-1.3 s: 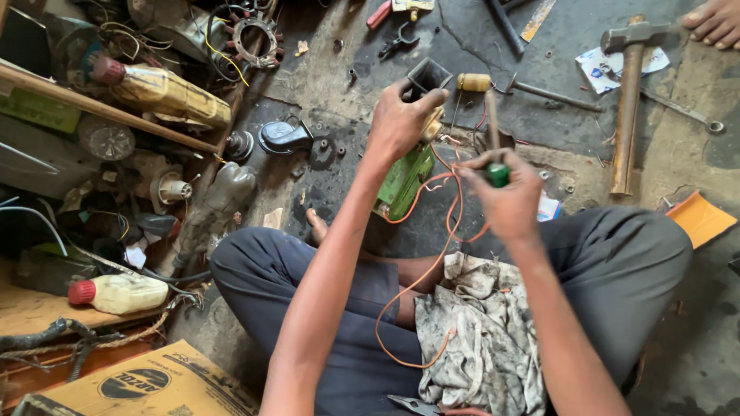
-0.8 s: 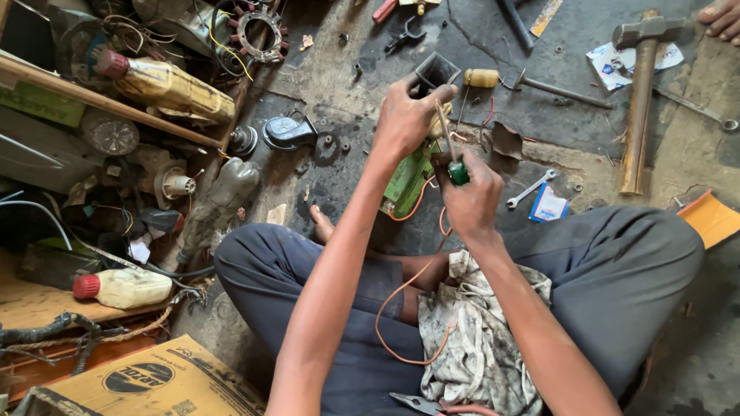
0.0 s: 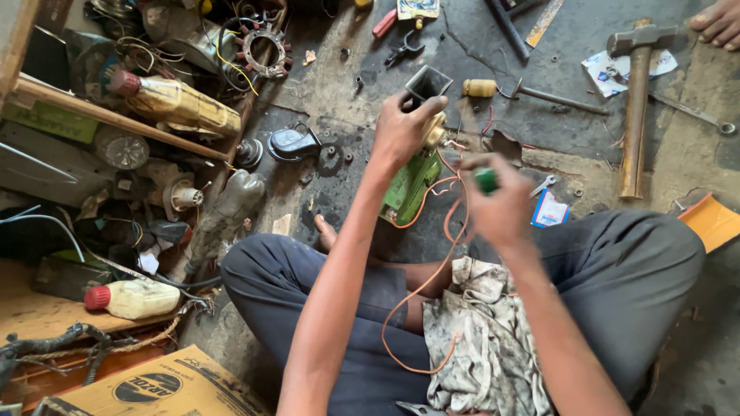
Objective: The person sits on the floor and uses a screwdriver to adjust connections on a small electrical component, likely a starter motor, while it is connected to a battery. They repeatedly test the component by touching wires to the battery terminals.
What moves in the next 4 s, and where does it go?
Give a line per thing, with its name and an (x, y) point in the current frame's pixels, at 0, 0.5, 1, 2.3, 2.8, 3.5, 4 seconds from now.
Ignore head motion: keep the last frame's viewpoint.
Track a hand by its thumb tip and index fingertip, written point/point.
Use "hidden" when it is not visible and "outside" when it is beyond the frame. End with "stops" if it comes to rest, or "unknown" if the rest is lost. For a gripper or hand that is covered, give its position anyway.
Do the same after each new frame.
green-handled screwdriver: (478, 156) (503, 167) (504, 168) (526, 183) (564, 157) (585, 131) (484, 153)
black and brass electric horn: (429, 104) (429, 108) (428, 108) (428, 103) (446, 105) (439, 102) (446, 100)
long orange wire: (441, 267) (446, 262) (446, 262) (447, 260) (447, 253) (461, 227) (445, 263)
left hand: (442, 102)/(434, 110) (441, 112)/(437, 115) (440, 108)/(436, 113) (440, 100)/(435, 107) (461, 110)/(449, 94) (457, 100)/(448, 89) (465, 96)/(453, 91)
right hand: (468, 175)/(469, 166) (510, 183)/(513, 158) (508, 184)/(512, 162) (536, 207)/(548, 191) (542, 183)/(552, 174) (555, 152)/(551, 147) (464, 170)/(470, 165)

